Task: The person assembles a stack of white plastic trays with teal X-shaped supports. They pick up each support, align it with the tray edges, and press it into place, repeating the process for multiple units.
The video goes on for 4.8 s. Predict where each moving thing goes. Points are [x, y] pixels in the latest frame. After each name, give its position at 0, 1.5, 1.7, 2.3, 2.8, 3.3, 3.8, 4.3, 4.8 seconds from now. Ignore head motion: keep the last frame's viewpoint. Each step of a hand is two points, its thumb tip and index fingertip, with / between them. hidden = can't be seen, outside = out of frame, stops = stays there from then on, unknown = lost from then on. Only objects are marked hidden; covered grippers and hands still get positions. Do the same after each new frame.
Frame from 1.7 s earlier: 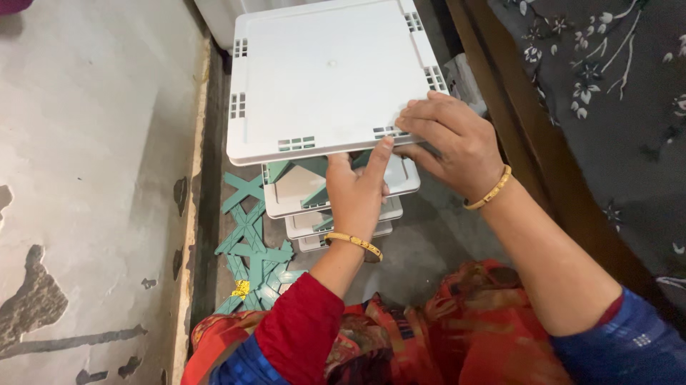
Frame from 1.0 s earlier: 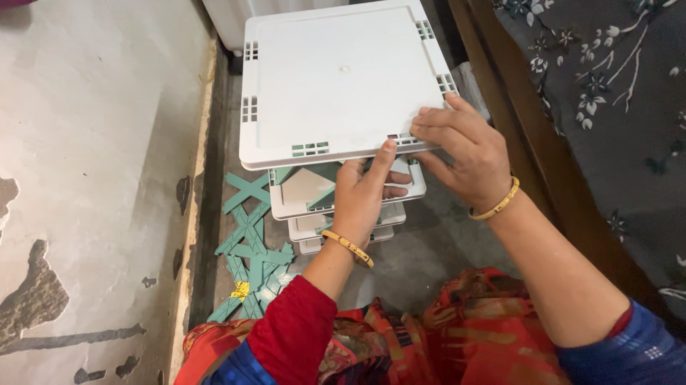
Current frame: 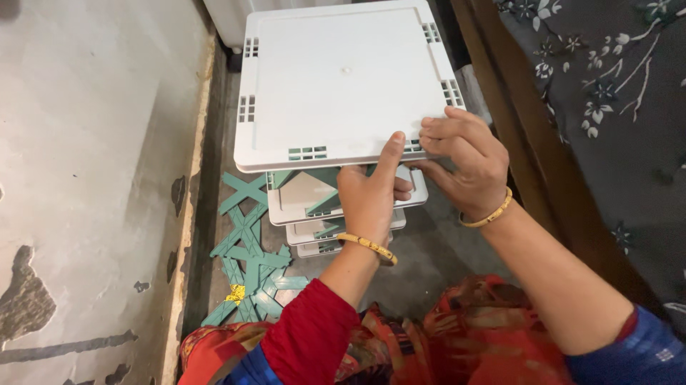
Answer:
left hand: [397, 138]/[400, 151] [390, 134]/[399, 150] [386, 134]/[400, 152] [383, 143]/[401, 163] [380, 141]/[397, 161] [387, 142]/[402, 157] [383, 154]/[383, 154] [406, 191]/[401, 132] [399, 160]/[400, 137]
right hand: [410, 159]/[427, 145] [400, 165]/[417, 141] [400, 162]/[417, 140] [405, 163]/[415, 137] [402, 173]/[417, 145] [395, 165]/[419, 147] [393, 168]/[421, 144] [391, 172]/[421, 144] [397, 164]/[419, 142]

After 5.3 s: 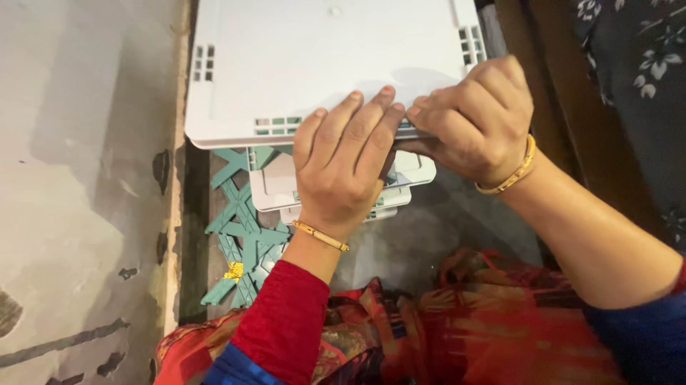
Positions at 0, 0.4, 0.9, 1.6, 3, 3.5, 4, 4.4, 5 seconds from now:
white plastic tray stack with teal supports: [334, 83] [326, 87] [319, 90] [315, 118] [311, 106] stops
left hand: [383, 128]/[394, 104] [368, 184]/[350, 118] [371, 161]/[353, 119] [141, 124]/[203, 98] [300, 215]/[261, 217] [321, 166]/[317, 147] [318, 164]/[316, 143] [347, 217]/[336, 210] [298, 166]/[301, 136]
right hand: [395, 136]/[425, 117] [385, 157]/[396, 122] [378, 156]/[390, 127] [418, 117]/[402, 125] [348, 159]/[332, 127] [340, 150]/[332, 124] [336, 155]/[336, 130] [334, 174]/[335, 129] [327, 162]/[338, 118]

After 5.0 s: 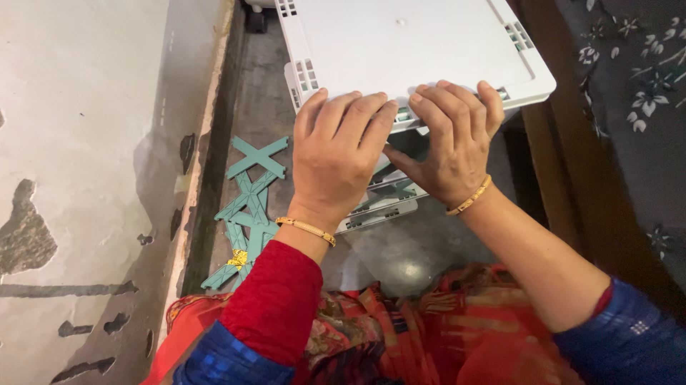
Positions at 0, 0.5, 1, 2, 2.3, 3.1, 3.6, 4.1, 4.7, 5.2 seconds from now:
white plastic tray stack with teal supports: [399, 86] [408, 91] [406, 95] [405, 93] [428, 97] [416, 103] [389, 115] [388, 121] [387, 123] [391, 119]
left hand: [379, 130]/[389, 105] [392, 124]/[396, 117] [389, 118]/[392, 118] [316, 128]/[275, 111] [378, 156]/[350, 111] [391, 137]/[374, 110] [406, 162]/[388, 140] [374, 124]/[363, 110] [400, 158]/[393, 134] [410, 160]/[408, 141]
right hand: [386, 141]/[416, 99] [398, 136]/[415, 108] [396, 135]/[414, 107] [427, 146]/[432, 112] [469, 152]/[486, 112] [481, 145]/[477, 134] [492, 132]/[507, 99] [464, 167]/[465, 145] [464, 161]/[469, 140] [460, 153]/[469, 132]

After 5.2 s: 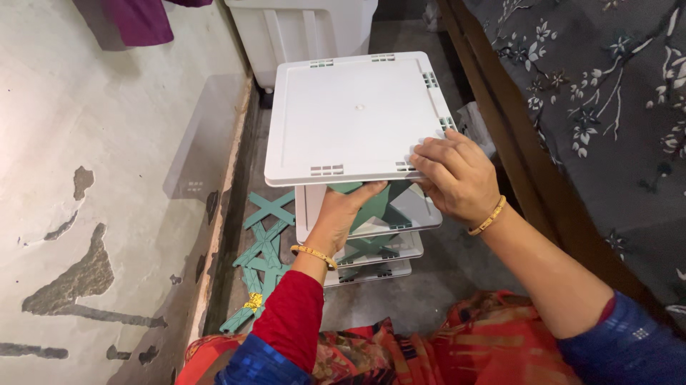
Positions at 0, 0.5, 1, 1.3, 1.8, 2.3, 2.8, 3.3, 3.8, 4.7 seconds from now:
white plastic tray stack with teal supports: [361, 155] [363, 155] [365, 154] [361, 153] [364, 148] [370, 145] [370, 151] [373, 156] [376, 155] [379, 156]
left hand: [381, 185]/[381, 172] [380, 187]/[378, 175] [374, 189]/[374, 176] [375, 188]/[375, 176] [391, 214]/[368, 213] [404, 185]/[412, 153] [412, 178]/[415, 154] [376, 185]/[356, 133] [332, 169]/[331, 164] [359, 197]/[359, 182]
right hand: [413, 174]/[413, 157] [416, 174]/[421, 154] [415, 183]/[422, 155] [405, 190]/[419, 157] [403, 188]/[418, 156] [407, 180]/[423, 154] [409, 174]/[422, 153] [413, 182]/[423, 156] [372, 196]/[372, 171] [365, 189]/[366, 172]

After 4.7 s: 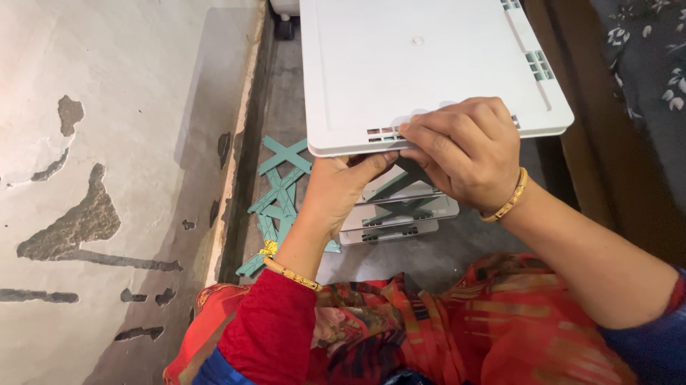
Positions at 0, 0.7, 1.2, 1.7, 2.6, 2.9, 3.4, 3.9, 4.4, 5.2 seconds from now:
white plastic tray stack with teal supports: [420, 102] [419, 101] [420, 101] [428, 101] [415, 94] [415, 96] [415, 88] [421, 100] stops
left hand: [390, 155]/[391, 134] [383, 158]/[389, 137] [344, 179]/[325, 176] [378, 128]/[387, 116] [340, 138]/[358, 99] [340, 139]/[348, 111] [414, 162]/[429, 129] [287, 202]/[276, 193] [296, 243]/[297, 236] [299, 247]/[285, 239]
right hand: [401, 147]/[406, 124] [397, 148]/[403, 128] [389, 166]/[406, 123] [386, 153]/[410, 120] [406, 155]/[434, 118] [475, 120]/[492, 111] [568, 65]/[574, 28] [407, 213]/[377, 205] [384, 210]/[353, 195] [391, 222]/[371, 207]

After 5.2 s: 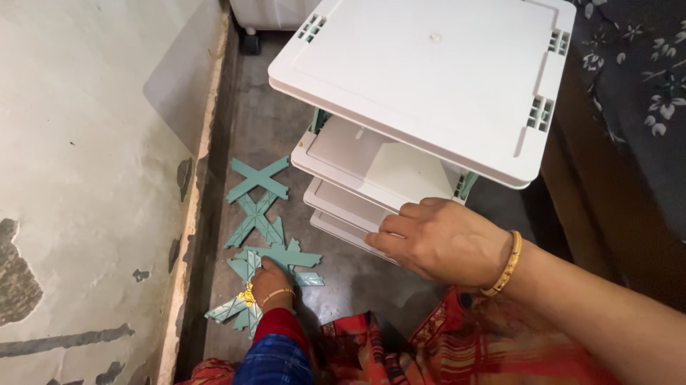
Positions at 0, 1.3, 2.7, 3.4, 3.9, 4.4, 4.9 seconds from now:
white plastic tray stack with teal supports: [420, 112] [420, 112] [409, 126] [476, 147] stops
teal X-shaped support: [277, 258] hidden outside hidden outside outside [575, 15]
left hand: [282, 272]/[266, 263] [489, 112]/outside [329, 134]/[335, 128] [459, 124]/[443, 89] [455, 105]/[447, 75] [469, 94]/[463, 64] [533, 100]/[487, 80]
right hand: [398, 255]/[375, 240] [551, 122]/[539, 44] outside outside [534, 78]/[531, 47] [535, 92]/[530, 72] [533, 95]/[530, 75]

